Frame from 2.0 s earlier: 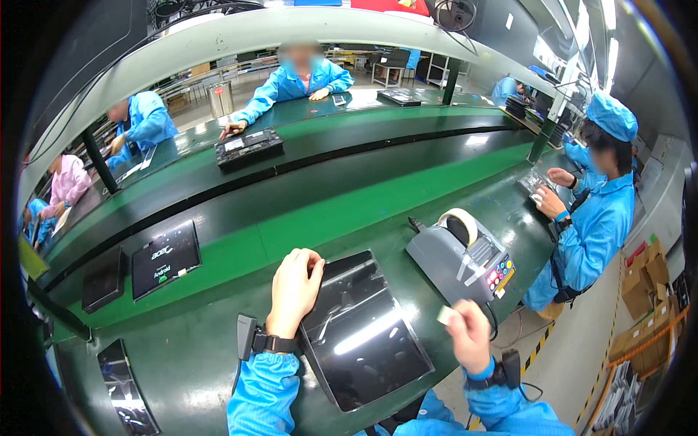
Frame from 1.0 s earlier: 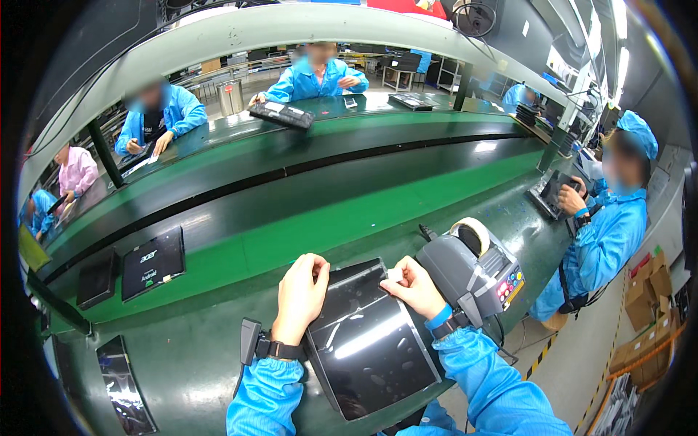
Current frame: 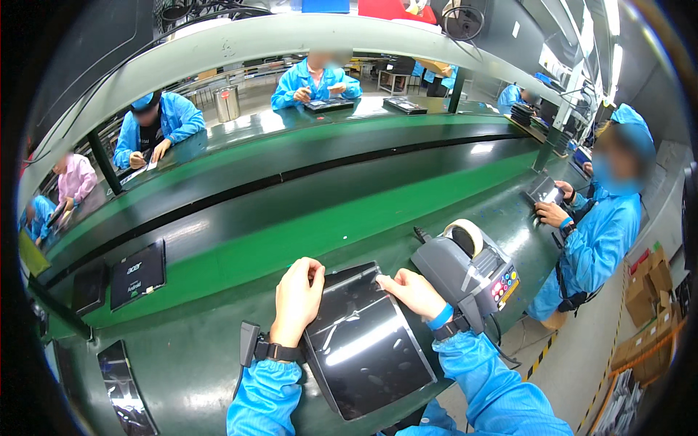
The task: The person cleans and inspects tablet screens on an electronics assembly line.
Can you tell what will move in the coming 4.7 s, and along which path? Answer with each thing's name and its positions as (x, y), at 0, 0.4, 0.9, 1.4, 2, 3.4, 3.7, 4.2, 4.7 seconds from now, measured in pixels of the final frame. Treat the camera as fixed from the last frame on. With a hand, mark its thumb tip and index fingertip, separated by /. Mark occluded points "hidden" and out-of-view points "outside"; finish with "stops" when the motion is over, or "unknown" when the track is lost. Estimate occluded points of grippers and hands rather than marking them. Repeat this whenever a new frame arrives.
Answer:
black tablet: (368, 341) (369, 341) (367, 341) (368, 340) (363, 327) (344, 280) (358, 286) (375, 335) (380, 362)
small piece of tape: (378, 283) hidden hidden hidden hidden hidden (406, 293) (419, 328) hidden
small piece of tape: hidden hidden hidden hidden hidden hidden hidden (516, 292) (367, 313)
left hand: (322, 269)/(318, 269) (323, 270)/(319, 270) (327, 270)/(323, 270) (329, 270)/(323, 271) (281, 256)/(284, 258) (267, 303)/(254, 283) (256, 307)/(246, 283) (307, 323)/(296, 299) (320, 329)/(311, 306)
right hand: (386, 277)/(398, 288) (379, 276)/(389, 280) (385, 272)/(395, 280) (381, 272)/(385, 287) (391, 267)/(382, 277) (401, 275)/(392, 276) (482, 329)/(478, 325) (521, 292)/(517, 294) (376, 318)/(388, 302)

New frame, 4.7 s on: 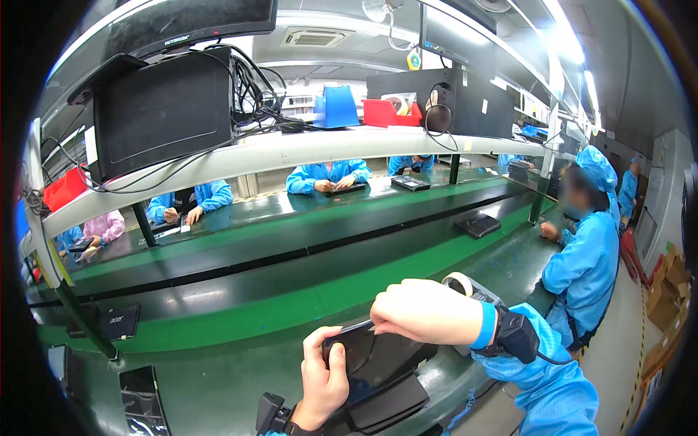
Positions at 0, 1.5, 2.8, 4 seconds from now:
black tablet: (382, 354) (378, 360) (249, 287) (249, 287)
stack of black foam pads: (387, 403) (387, 403) (367, 370) (334, 322)
left hand: (339, 345)/(332, 327) (329, 337)/(325, 320) (322, 369)/(308, 366) (323, 351)/(284, 326)
right hand: (379, 331)/(387, 320) (361, 327)/(365, 315) (396, 358)/(399, 357) (360, 348)/(372, 305)

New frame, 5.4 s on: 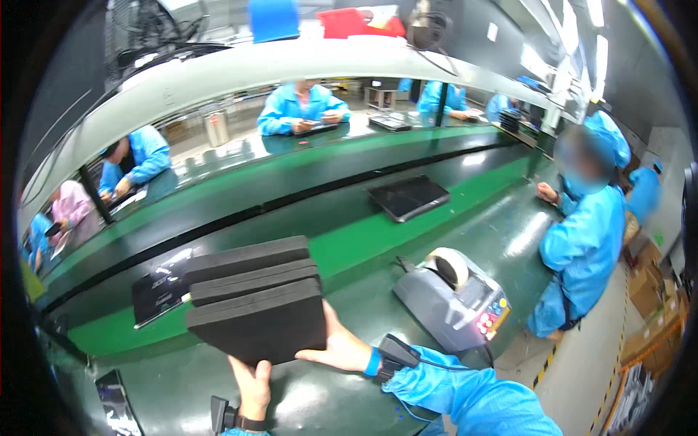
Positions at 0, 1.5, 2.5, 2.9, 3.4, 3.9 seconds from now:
stack of black foam pads: (256, 300) (164, 362) stops
left hand: (267, 360)/(234, 332) (248, 403)/(240, 389) (350, 373)/(355, 348) (334, 361)/(334, 346) (346, 383)/(344, 373) (333, 363)/(321, 373)
right hand: (304, 352)/(321, 292) (340, 309)/(335, 294) (316, 379)/(327, 384) (327, 348)/(319, 322) (332, 376)/(309, 373) (321, 360)/(322, 350)

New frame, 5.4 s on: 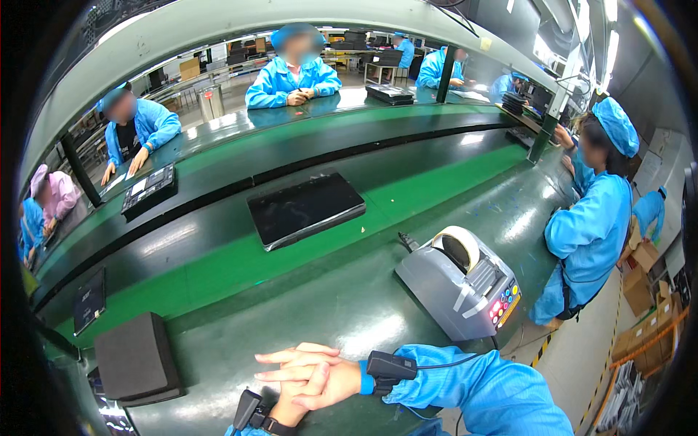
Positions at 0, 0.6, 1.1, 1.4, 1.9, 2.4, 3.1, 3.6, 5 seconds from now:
black tablet: (305, 208) (305, 208) (305, 208) (291, 213) (310, 246) (336, 386) (333, 378) (332, 377) (332, 361)
black foam pad: (314, 229) (314, 229) (314, 229) (302, 236) (341, 270) hidden hidden hidden (238, 345)
left hand: (326, 372)/(333, 357) (316, 376)/(317, 340) (217, 259)/(217, 257) (222, 224)/(234, 239) (245, 273)/(248, 277) outside (290, 305)/(284, 304) (262, 311)/(254, 316) (269, 322)/(275, 324)
right hand: (298, 403)/(264, 379) (304, 384)/(297, 380) (300, 344)/(285, 326) (296, 348)/(286, 343) (318, 283)/(308, 282) (335, 339)/(328, 335) (372, 365)/(389, 365) (367, 347)/(382, 353) (368, 315)/(364, 325)

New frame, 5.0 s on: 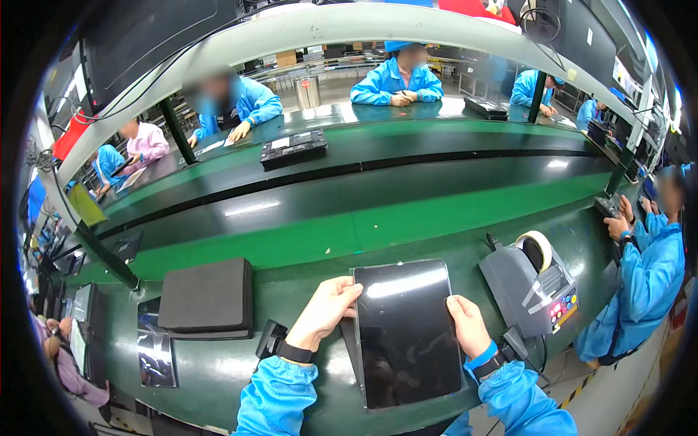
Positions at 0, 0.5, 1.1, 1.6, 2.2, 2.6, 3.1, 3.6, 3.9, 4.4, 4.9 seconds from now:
black tablet: (407, 332) (408, 340) (398, 345) (398, 345) (398, 345) (398, 345) (398, 345) (396, 344) (397, 345) (398, 343) (391, 341)
left hand: (362, 286)/(366, 290) (372, 271)/(366, 257) (403, 270)/(400, 268) (374, 268)/(372, 265) (386, 275)/(387, 273) (381, 274)/(383, 258) (408, 304)/(417, 287) (405, 303)/(415, 288) (407, 304)/(416, 289) (410, 305)/(419, 286) (389, 288)/(396, 277)
right hand: (448, 299)/(441, 308) (440, 305)/(442, 315) outside/(490, 421) unknown

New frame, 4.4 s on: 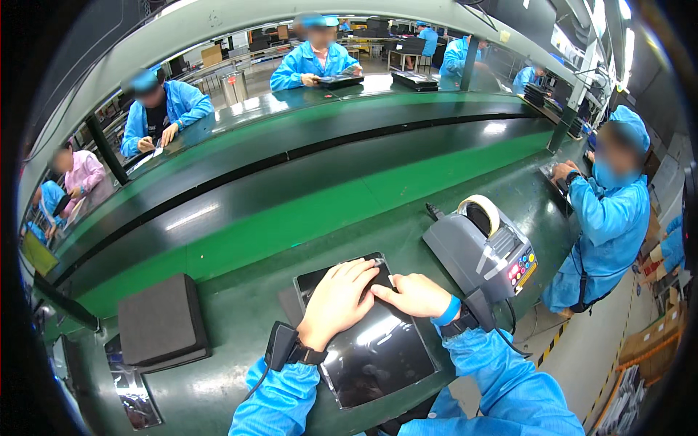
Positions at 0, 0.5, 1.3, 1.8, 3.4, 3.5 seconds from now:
black tablet: (369, 330) (361, 330) (338, 301) (344, 299) (361, 307) (361, 307)
left hand: (372, 291)/(376, 270) (347, 279)/(351, 266) (282, 328)/(249, 310) (292, 348)/(268, 335) (320, 350)/(295, 340) (319, 350)/(294, 339)
right hand: (375, 290)/(400, 293) (382, 275)/(390, 297) (411, 310)/(405, 309) (523, 296)/(512, 297) (334, 326)/(320, 318) (332, 327)/(318, 317)

